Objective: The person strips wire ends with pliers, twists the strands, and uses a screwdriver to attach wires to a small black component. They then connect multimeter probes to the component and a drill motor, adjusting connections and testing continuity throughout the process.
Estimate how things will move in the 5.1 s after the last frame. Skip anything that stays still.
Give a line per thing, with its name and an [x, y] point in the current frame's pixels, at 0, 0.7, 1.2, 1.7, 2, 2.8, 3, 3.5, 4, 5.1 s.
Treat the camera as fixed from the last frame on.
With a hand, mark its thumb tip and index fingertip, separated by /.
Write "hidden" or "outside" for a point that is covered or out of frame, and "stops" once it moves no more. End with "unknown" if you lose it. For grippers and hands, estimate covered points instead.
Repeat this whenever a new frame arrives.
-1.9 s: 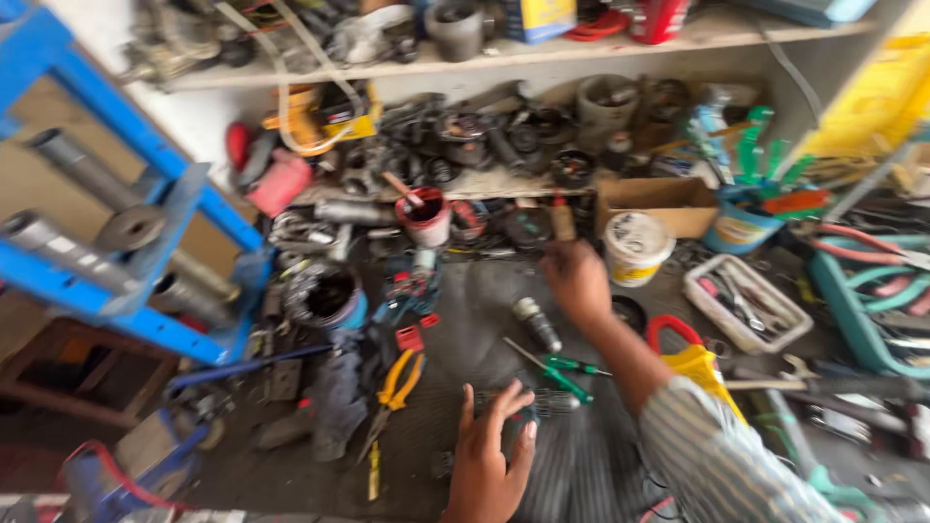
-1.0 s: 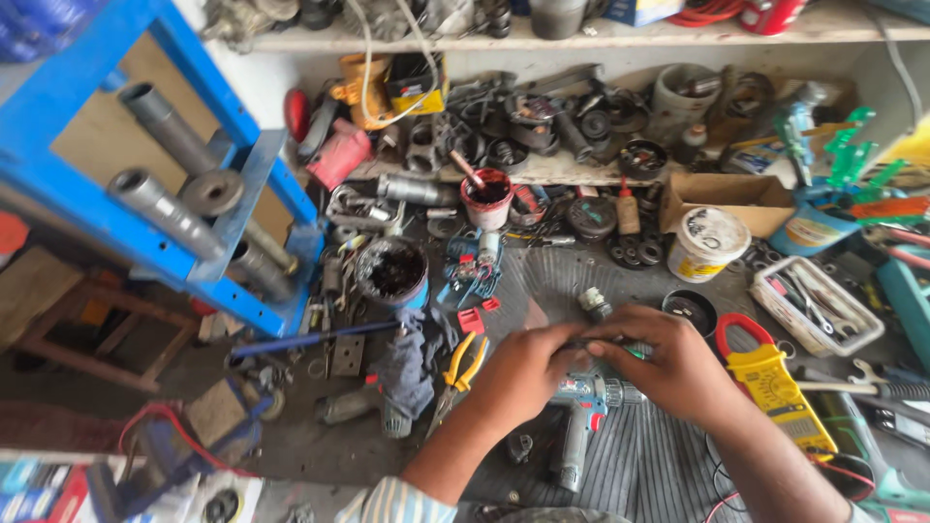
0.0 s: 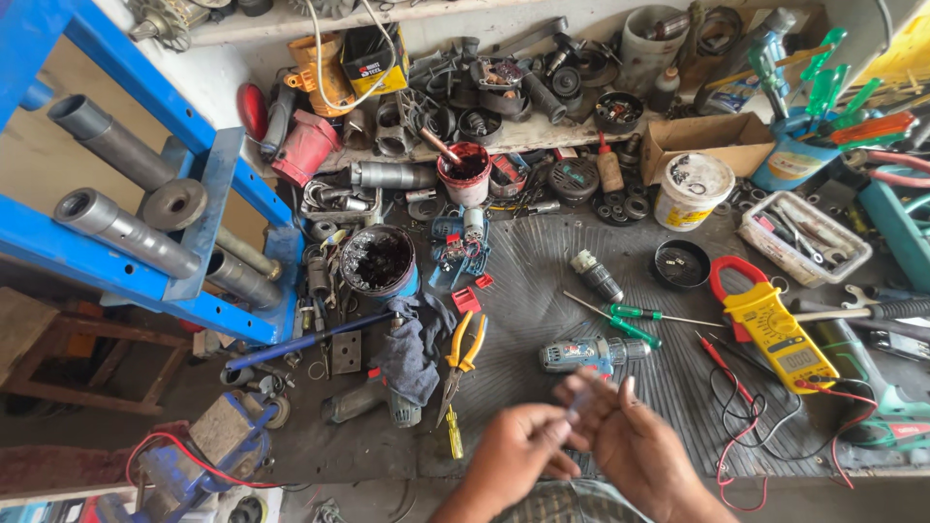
yellow-handled long-nose pliers: [456, 366] [461, 351] [567, 407] [577, 380] [597, 397] [594, 386] [523, 376] [538, 409] [608, 387] [606, 377]
short thin blue wire: [577, 407] [613, 334] [637, 356] [648, 347] [648, 347] [638, 352] [647, 317] [634, 323] [637, 369] [625, 369]
left hand: [565, 425]/[577, 425] [458, 365]/[449, 363] [549, 358]/[559, 374] [616, 436]/[604, 393] [620, 426]/[610, 406] [601, 416]/[567, 362] [537, 401]/[510, 389] [574, 413]/[562, 391] [620, 418]/[592, 360] [610, 403]/[590, 371]
right hand: [630, 385]/[592, 371] [628, 350]/[610, 352] [646, 367]/[643, 356] [657, 358]/[662, 346] [657, 356]/[665, 349] [648, 350]/[647, 353] [660, 325]/[651, 332] [652, 340]/[646, 346] [639, 378]/[647, 373] [630, 375]/[628, 370]

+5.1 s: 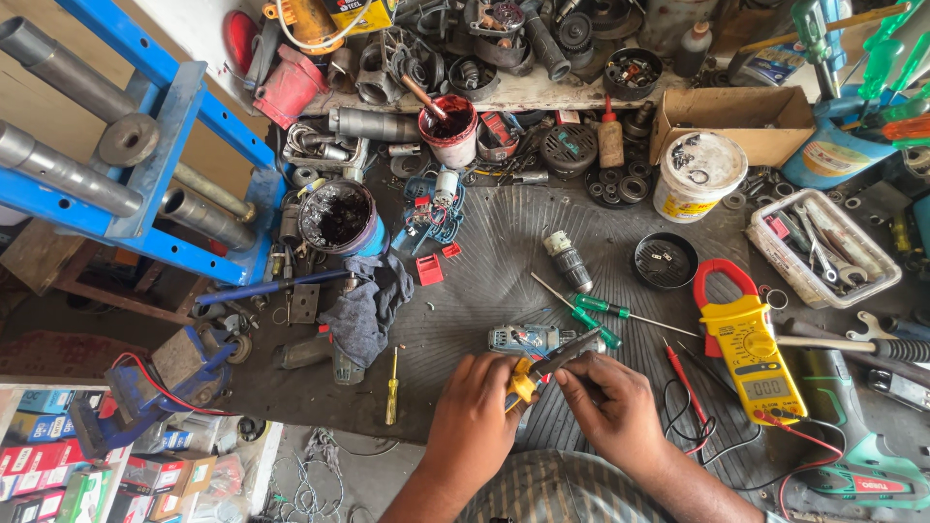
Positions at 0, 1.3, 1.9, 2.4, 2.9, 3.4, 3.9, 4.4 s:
yellow-handled long-nose pliers: [532, 375] [518, 395] [506, 383] [513, 408] [333, 337] [429, 395] [404, 382] [397, 370]
short thin blue wire: [557, 369] hidden [559, 404] [551, 418] [515, 409] [481, 402] [569, 313] hidden
left hand: [528, 402]/[514, 367] [529, 428]/[528, 435] [503, 406]/[495, 347] [500, 413]/[499, 383] [378, 344]/[392, 341] [435, 412]/[436, 376] [411, 398]/[407, 385] [409, 386]/[398, 355]
right hand: [559, 377]/[560, 370] [555, 386]/[545, 344] [568, 413]/[565, 430] [548, 428]/[546, 429] [559, 457]/[556, 465] [486, 433]/[480, 420] [558, 308]/[558, 295] [534, 308]/[537, 308]

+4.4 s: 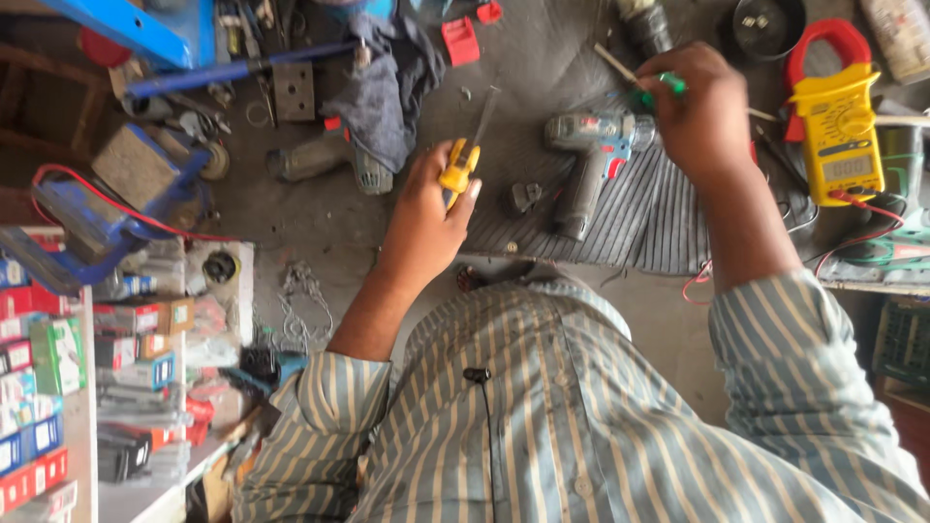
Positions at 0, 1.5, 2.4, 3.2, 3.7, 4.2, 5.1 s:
yellow-handled long-nose pliers: [464, 161] [632, 205] [534, 142] [557, 148] [613, 187] [621, 210] [515, 100]
short thin blue wire: hidden hidden [655, 209] hidden hidden hidden [684, 190]
short thin blue wire: [764, 124] [764, 124] [764, 124] [652, 166] [697, 183] [707, 190] [726, 204]
left hand: [479, 180]/[463, 141] [663, 158]/[692, 128] [595, 148]/[582, 100] [591, 170]/[591, 103] [612, 183]/[663, 104] [643, 177]/[661, 153] [557, 109]/[527, 74]
right hand: [634, 75]/[641, 74] [705, 219]/[704, 209] [731, 206]/[716, 226] [645, 185]/[646, 176] [688, 210]/[680, 200] [700, 228]/[692, 218] [728, 240]/[723, 257]

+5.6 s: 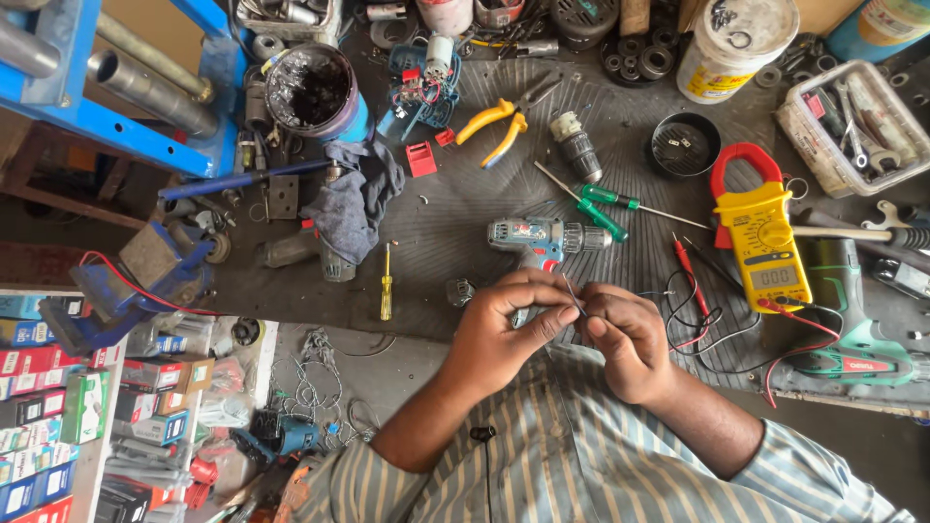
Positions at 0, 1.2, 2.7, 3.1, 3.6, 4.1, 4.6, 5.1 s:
short thin blue wire: [573, 295] [448, 413] [452, 424] [481, 363] [516, 308] [436, 275] [393, 279] [429, 272]
left hand: [566, 313]/[570, 308] [438, 414]/[436, 405] [448, 420]/[446, 412] [476, 370]/[470, 362] [499, 325]/[502, 315] [492, 316]/[483, 285] [444, 289]/[440, 277] [452, 286]/[447, 276]
right hand: [594, 324]/[593, 340] [462, 419]/[467, 422] [471, 433]/[459, 420] [499, 370]/[493, 355] [527, 312]/[526, 315] [500, 292]/[500, 291] [485, 280]/[491, 284] [470, 311]/[464, 276]

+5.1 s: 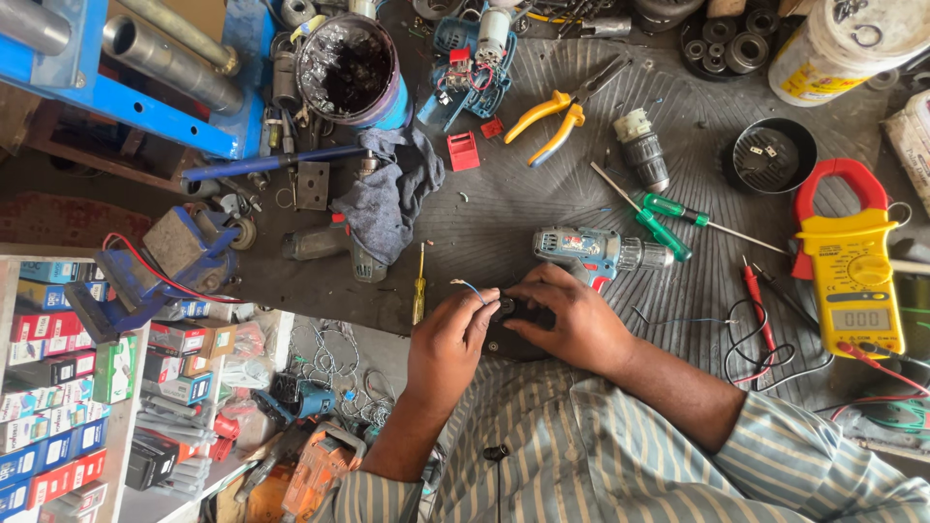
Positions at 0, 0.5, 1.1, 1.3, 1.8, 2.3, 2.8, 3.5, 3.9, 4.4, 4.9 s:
small yellow screwdriver: [418, 293] [418, 293] [418, 293] [418, 293] [418, 293] [419, 294] [426, 310] [447, 311] [451, 311] [453, 313] [459, 310]
short thin blue wire: [471, 288] [483, 294] [490, 293] [492, 295] [496, 297] [542, 275] [546, 273] [545, 273] [545, 272] [545, 272] [551, 278]
left hand: [495, 305]/[491, 295] [499, 307]/[495, 297] [495, 304]/[489, 289] [495, 305]/[487, 289] [494, 311]/[497, 275] [453, 302]/[422, 276] [438, 313]/[427, 302] [471, 311]/[448, 303] [477, 311]/[448, 303] [481, 312]/[450, 303] [489, 307]/[477, 299]
right hand: [511, 330]/[507, 291] [512, 325]/[509, 293] [508, 324]/[505, 294] [507, 324]/[504, 295] [513, 330]/[508, 290] [520, 301]/[521, 294] [526, 300]/[522, 293] [525, 300]/[524, 293] [524, 299]/[524, 292] [523, 302]/[524, 294] [521, 309]/[517, 294]

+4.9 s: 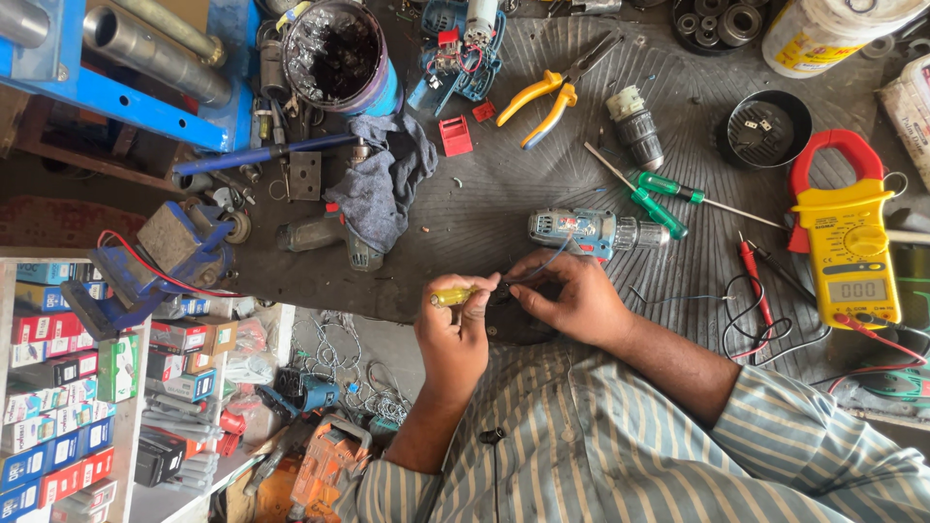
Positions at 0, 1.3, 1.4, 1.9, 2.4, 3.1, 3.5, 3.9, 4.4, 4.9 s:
small yellow screwdriver: [456, 295] [445, 296] [445, 296] [426, 266] [454, 259] stops
short thin blue wire: [679, 298] [679, 298] [679, 298] [663, 300] [649, 302] [499, 378] [458, 395] [457, 408] [456, 398] [449, 349]
short thin blue wire: [548, 260] hidden hidden hidden [543, 279] stops
left hand: [486, 290]/[473, 282] [469, 291]/[460, 286] [468, 292]/[459, 287] [449, 281]/[429, 261] [451, 272]/[433, 247] [496, 389]/[499, 365] [453, 397]/[452, 385] [455, 400]/[456, 390] [445, 357]/[465, 380] [458, 358]/[477, 352]
right hand: [518, 292]/[514, 277] [525, 295]/[519, 279] [526, 296]/[519, 283] [613, 300]/[611, 278] [654, 311]/[660, 298] [521, 389]/[520, 375] [484, 411]/[484, 397] [481, 416]/[487, 402] [478, 393]/[491, 388] [472, 382]/[489, 375]

